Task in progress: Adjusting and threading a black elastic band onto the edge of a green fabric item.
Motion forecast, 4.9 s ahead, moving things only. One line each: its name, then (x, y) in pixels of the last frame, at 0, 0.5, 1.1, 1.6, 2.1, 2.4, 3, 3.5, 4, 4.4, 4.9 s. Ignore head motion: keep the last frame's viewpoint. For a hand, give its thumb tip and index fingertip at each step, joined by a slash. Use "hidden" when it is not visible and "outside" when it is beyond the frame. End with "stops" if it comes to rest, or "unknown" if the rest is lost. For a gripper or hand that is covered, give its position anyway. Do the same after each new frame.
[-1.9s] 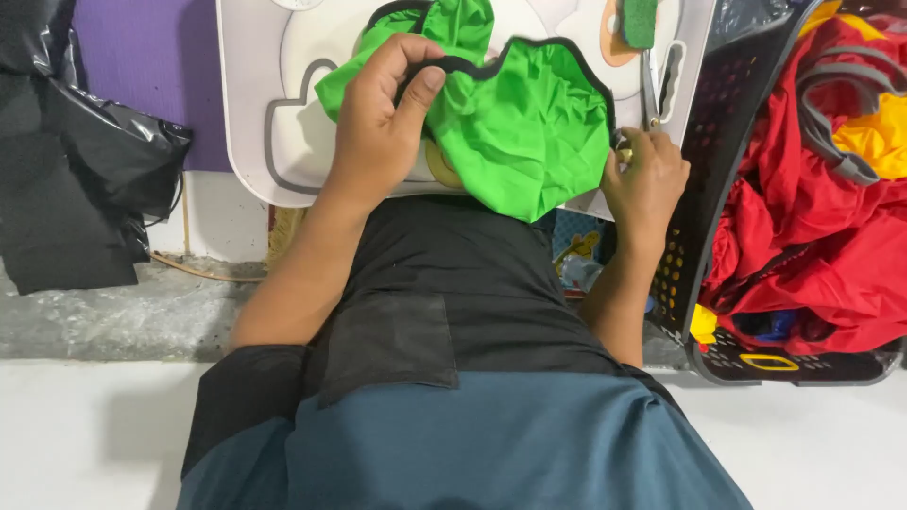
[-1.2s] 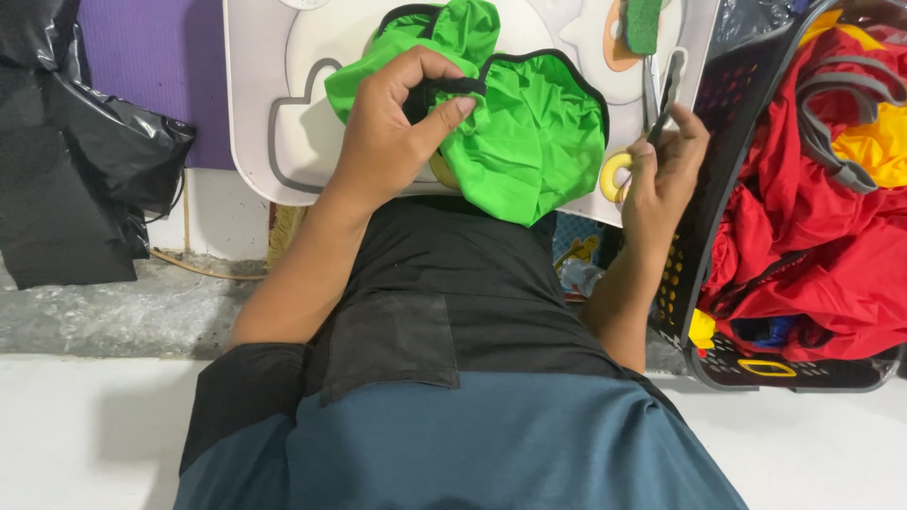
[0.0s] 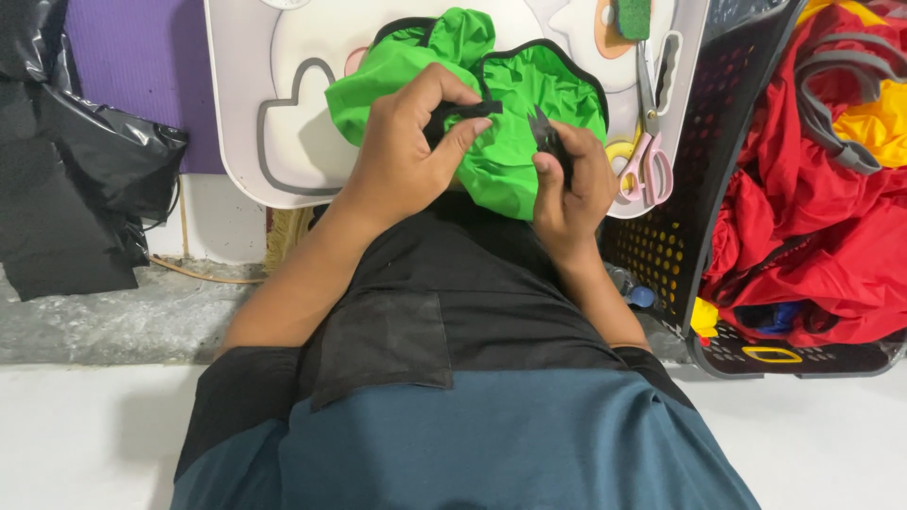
black thread snips: (548, 139) (531, 142) (520, 148) (530, 144) (513, 149) (513, 145) (525, 148) (517, 148) (546, 138) (531, 115) (533, 137)
left hand: (482, 126)/(470, 111) (480, 131)/(477, 117) (478, 122)/(480, 117) (485, 123)/(474, 109) (478, 116)/(474, 125) (473, 105)/(467, 127) (475, 113)/(473, 129) (477, 122)/(475, 129) (499, 144)/(493, 117) (484, 124)/(481, 119) (473, 114)/(466, 109)
right hand: (537, 152)/(549, 126) (521, 152)/(531, 129) (510, 155)/(521, 136) (523, 159)/(531, 132) (501, 160)/(518, 125) (509, 158)/(518, 126) (515, 160)/(531, 128) (511, 160)/(517, 133) (522, 134)/(529, 126) (506, 131)/(507, 119) (518, 147)/(537, 116)

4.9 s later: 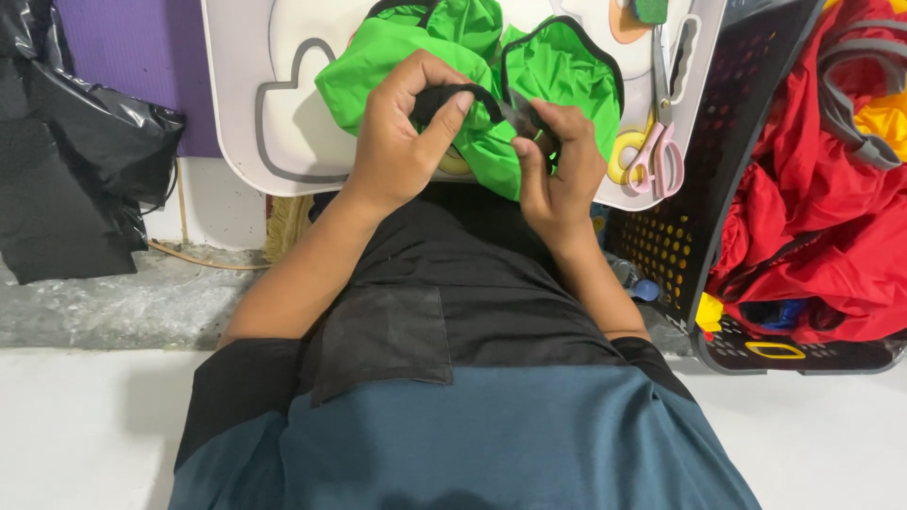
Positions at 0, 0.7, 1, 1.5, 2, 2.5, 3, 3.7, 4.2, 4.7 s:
green fabric cover with black elastic trim: (479, 78) (470, 75) (469, 71) (464, 69) (459, 64) (465, 77) stops
black thread snips: (533, 126) (535, 128) (524, 133) (513, 137) (517, 131) (508, 139) (509, 144) (512, 140) (503, 146) (497, 148)
left hand: (470, 103)/(462, 98) (467, 114)/(468, 102) (469, 119)/(467, 102) (455, 105)/(462, 102) (453, 117)/(457, 109) (456, 129)/(462, 118) (463, 130)/(467, 121) (461, 139)/(465, 127) stops
right hand: (518, 137)/(538, 105) (526, 141)/(533, 112) (514, 143)/(517, 120) (505, 151)/(511, 121) (512, 145)/(516, 118) (503, 156)/(504, 122) (510, 160)/(507, 132) (512, 157)/(515, 128) (504, 162)/(504, 132) (490, 161)/(492, 134)

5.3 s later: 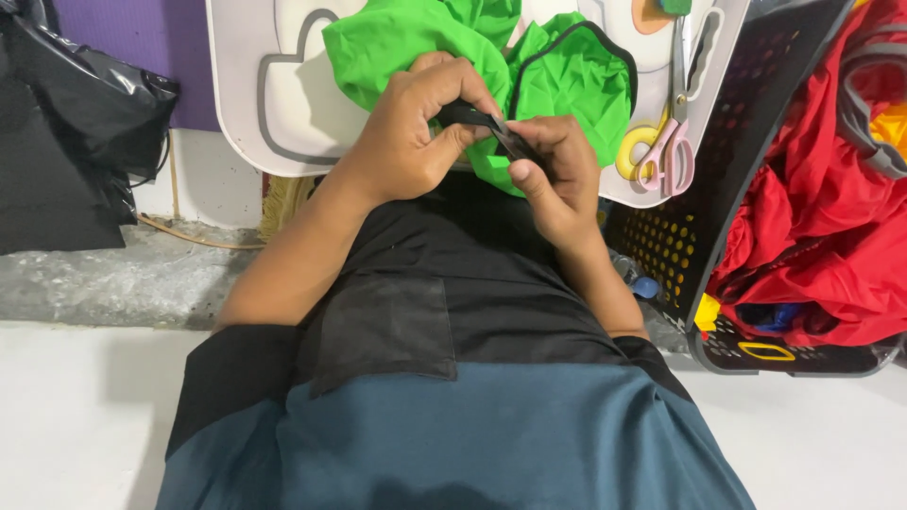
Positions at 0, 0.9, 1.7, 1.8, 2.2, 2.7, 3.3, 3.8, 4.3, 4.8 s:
green fabric cover with black elastic trim: (489, 68) (488, 67) (491, 66) (490, 66) (499, 68) (516, 65) (513, 61) (523, 65) (528, 70) (514, 74)
black thread snips: (517, 144) (527, 140) (525, 143) (524, 143) (547, 139) (567, 148) (580, 123) (614, 128) (606, 175) (567, 151)
left hand: (480, 134)/(488, 123) (478, 135)/(482, 119) (476, 130)/(483, 119) (479, 128)/(484, 120) (494, 130)/(498, 113) (493, 129)/(505, 74) (502, 114)/(505, 97) (481, 109)/(493, 91) (486, 90)/(496, 76) (433, 48)/(431, 13)
right hand: (515, 165)/(517, 131) (520, 157)/(523, 127) (518, 156)/(522, 132) (514, 161)/(520, 130) (521, 136)/(527, 126) (549, 122)/(558, 115) (543, 126)/(539, 69) (556, 141)/(588, 103) (579, 138)/(595, 135) (535, 138)/(544, 143)

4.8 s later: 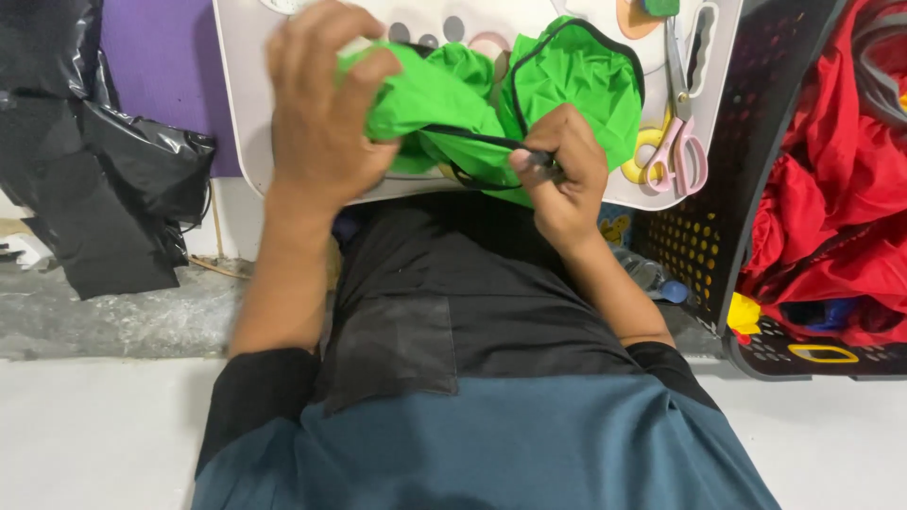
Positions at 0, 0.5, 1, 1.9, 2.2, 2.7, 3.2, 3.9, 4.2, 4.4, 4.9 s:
green fabric cover with black elastic trim: (482, 102) (465, 97) (446, 87) (440, 84) (440, 77) (467, 92) (471, 97) (459, 91) stops
black thread snips: (544, 164) (592, 148) (567, 162) (564, 138) (548, 135) (521, 151) (534, 148) (544, 147) (518, 149) (533, 146) (520, 147)
left hand: (409, 91)/(394, 64) (314, 101)/outside (497, 147)/(502, 149) (482, 144)/(474, 129) (475, 134)/(475, 115) (484, 145)/(497, 135) (483, 141)/(480, 129) (492, 148)/(486, 128) stops
right hand: (511, 156)/(522, 159) (566, 150)/(559, 146) (527, 158)/(529, 157) (567, 164)/(562, 113) (539, 154)/(551, 120) (515, 168)/(521, 134) (535, 162)/(533, 126) (542, 163)/(547, 128) (514, 167)/(523, 133) (527, 161)/(537, 133) (516, 162)/(523, 136)

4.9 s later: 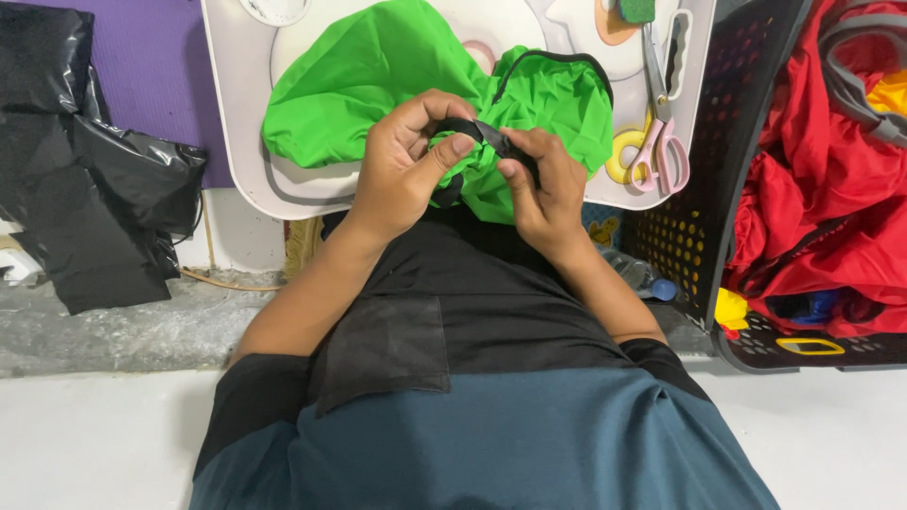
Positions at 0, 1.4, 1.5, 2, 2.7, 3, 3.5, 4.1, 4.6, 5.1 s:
black thread snips: (505, 146) (504, 150) (509, 147) (508, 147) (524, 140) (499, 150) (511, 148) (534, 164) (545, 137) (507, 142)
left hand: (471, 146)/(471, 126) (470, 151)/(472, 130) (469, 148)/(470, 131) (468, 152)/(469, 135) (467, 153)/(468, 134) (466, 155)/(462, 133) (475, 160)/(469, 150) (482, 151)/(490, 143) (478, 137)/(472, 121) (465, 134)/(468, 118)
right hand: (501, 160)/(507, 135) (495, 162)/(502, 137) (503, 163)/(510, 130) (503, 164)/(509, 134) (516, 157)/(522, 128) (495, 165)/(504, 138) (506, 162)/(510, 132) (501, 156)/(507, 142) (520, 145)/(538, 94) (499, 152)/(511, 112)

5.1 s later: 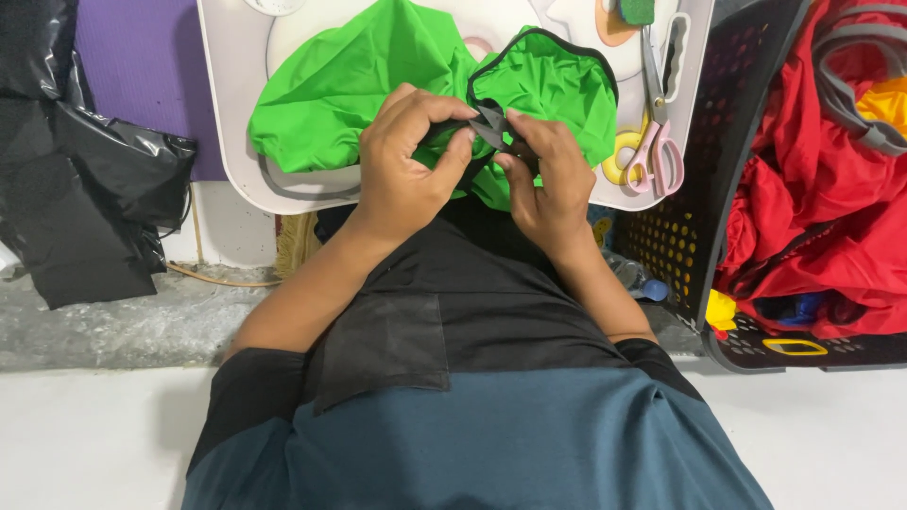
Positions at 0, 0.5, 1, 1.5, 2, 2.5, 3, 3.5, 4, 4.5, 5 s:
black thread snips: (507, 143) (534, 135) (512, 148) (525, 143) (529, 162) (532, 168) (532, 148) (529, 167) (565, 143) (546, 132) (532, 146)
left hand: (467, 135)/(470, 118) (471, 132)/(472, 120) (460, 129)/(459, 126) (457, 139)/(457, 120) (486, 156)/(487, 141) (487, 154)/(493, 136) (472, 139)/(485, 124) (486, 160)/(485, 156) (482, 139)/(483, 140) (482, 147)/(483, 133) (482, 140)/(482, 129)
right hand: (498, 153)/(513, 114) (523, 146)/(537, 115) (509, 160)/(506, 121) (517, 155)/(518, 122) (510, 159)/(522, 142) (500, 153)/(516, 138) (518, 161)/(538, 122) (501, 170)/(508, 146) (528, 150)/(532, 141) (515, 147)/(516, 123) (516, 160)/(533, 130)

